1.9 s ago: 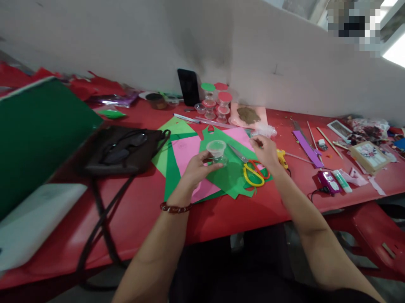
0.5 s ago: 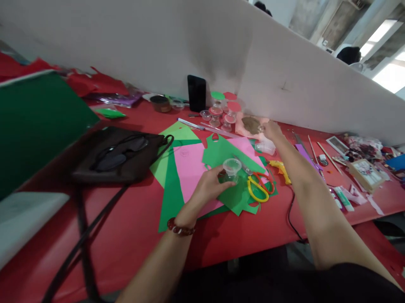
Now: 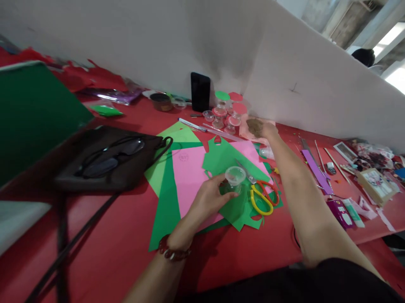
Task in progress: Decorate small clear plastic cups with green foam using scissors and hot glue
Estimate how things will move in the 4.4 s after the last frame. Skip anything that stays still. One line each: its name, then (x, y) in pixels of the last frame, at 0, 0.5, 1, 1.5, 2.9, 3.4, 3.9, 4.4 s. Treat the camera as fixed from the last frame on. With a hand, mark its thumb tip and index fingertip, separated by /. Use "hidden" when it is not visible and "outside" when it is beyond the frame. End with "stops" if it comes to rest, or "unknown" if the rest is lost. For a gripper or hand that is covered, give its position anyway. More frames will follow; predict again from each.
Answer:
hourglass-shaped clear plastic cup: (234, 179) (235, 180) (233, 179) (235, 183) (240, 184) (240, 184) (241, 184) (237, 182)
small clear plastic cup: (272, 133) (279, 136) (267, 170) (254, 178) (251, 179) (249, 184) (249, 184) (267, 168)

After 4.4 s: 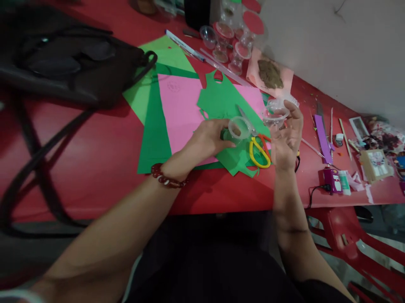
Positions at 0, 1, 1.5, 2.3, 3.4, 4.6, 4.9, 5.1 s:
hourglass-shaped clear plastic cup: (237, 130) (232, 117) (235, 112) (238, 130) (231, 113) (237, 125) (233, 120) (230, 117)
small clear plastic cup: (276, 113) (271, 118) (264, 121) hidden (265, 125) (261, 128) stops
left hand: (235, 145)/(235, 136) (240, 138)/(236, 120) (239, 134)/(232, 115) (231, 136)/(236, 120) (232, 130)/(226, 115) (230, 135)/(230, 119) stops
right hand: (273, 128)/(284, 98) (263, 118)/(269, 117) (260, 124)/(262, 114) (233, 143)/(245, 109) (255, 127)/(272, 104) (261, 133)/(262, 113) (273, 125)/(273, 113) (267, 125)/(263, 117)

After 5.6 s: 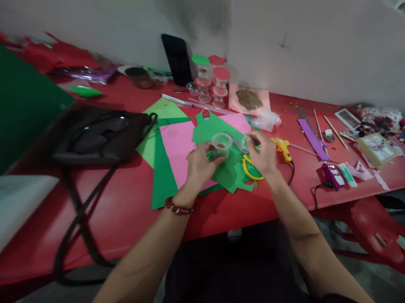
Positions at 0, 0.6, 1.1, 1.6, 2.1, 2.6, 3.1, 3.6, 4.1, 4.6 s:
hourglass-shaped clear plastic cup: (220, 145) (222, 142) (227, 150) (229, 156) stops
long translucent glue stick: (212, 107) (213, 106) (207, 85) (273, 125) (277, 125) (283, 113) (270, 116) (255, 114) (255, 118) (253, 115)
left hand: (224, 156)/(219, 148) (221, 154)/(217, 144) (224, 162)/(223, 151) (224, 167)/(226, 157) (225, 167)/(227, 160) (224, 167)/(226, 159) (229, 166)/(228, 159) stops
right hand: (248, 137)/(242, 135) (235, 111)/(233, 111) (233, 107)/(231, 107) (263, 135)/(257, 140) (241, 144)/(238, 148) (237, 142)/(233, 145) (234, 142)/(231, 147) (232, 144)/(228, 149) stops

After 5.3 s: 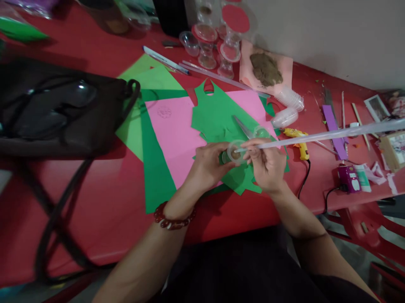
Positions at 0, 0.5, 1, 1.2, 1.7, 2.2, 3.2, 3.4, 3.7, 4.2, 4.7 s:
hourglass-shaped clear plastic cup: (235, 153) (237, 151) (239, 148) (233, 140) (211, 117) (229, 123) (238, 132) (239, 132) (241, 128) (231, 129) (223, 128)
small clear plastic cup: (261, 135) (261, 135) (261, 135) (261, 135) (260, 134) (258, 142) hidden hidden hidden (255, 148) (257, 150)
long translucent glue stick: (323, 136) (351, 129) (211, 82) (212, 77) (217, 90) stops
left hand: (239, 161)/(238, 152) (239, 162)/(237, 153) (235, 162)/(235, 152) (234, 155)/(235, 143) (225, 140)/(209, 118) (232, 144)/(211, 118) (239, 160)/(216, 118) (246, 164)/(225, 120) (244, 163)/(227, 120) (238, 150)/(224, 127) (240, 154)/(227, 130)
right hand: (251, 148)/(241, 150) (262, 148)/(251, 148) (239, 100)/(244, 104) (235, 93)/(236, 85) (264, 133)/(258, 129) (259, 139)/(249, 135) (240, 155)/(240, 135) (241, 151)/(243, 133) (244, 147)/(242, 134) (242, 150)/(247, 128) (244, 147)/(251, 129)

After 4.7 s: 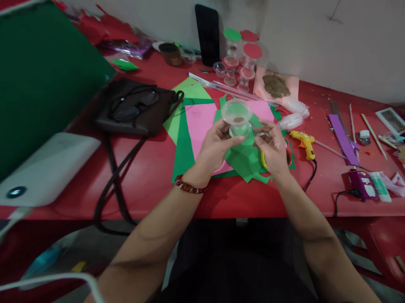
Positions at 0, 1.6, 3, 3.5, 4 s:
hourglass-shaped clear plastic cup: (237, 119) (224, 115) (220, 113) stops
small clear plastic cup: (261, 132) (277, 149) stops
scissors with yellow and red handles: (268, 155) (268, 155) (289, 159) (283, 184) (281, 165)
left hand: (248, 139)/(239, 123) (238, 132)/(224, 120) (233, 130)/(224, 117) unknown
right hand: (252, 135)/(259, 122) (275, 158)/(274, 150) (287, 170)/(284, 157) (289, 195)/(285, 173) (285, 176)/(282, 160)

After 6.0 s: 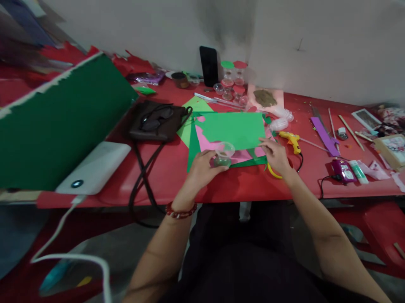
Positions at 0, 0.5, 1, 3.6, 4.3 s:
hourglass-shaped clear plastic cup: (223, 154) (221, 146) (223, 140) (223, 112) (224, 111)
scissors with yellow and red handles: (273, 167) (275, 159) (277, 156) (265, 170) (265, 170)
green foam sheet with cut edges: (233, 130) (236, 138) stops
small green foam scrap: hidden hidden hidden (280, 157) (250, 136)
left hand: (226, 166)/(225, 156) (225, 158)/(222, 148) (230, 152)/(225, 144) (219, 120)/(214, 112) (251, 142)/(253, 131)
right hand: (262, 146)/(257, 149) (277, 163)/(273, 152) (281, 166)/(280, 152) (275, 155)/(273, 150) (257, 142)/(252, 144)

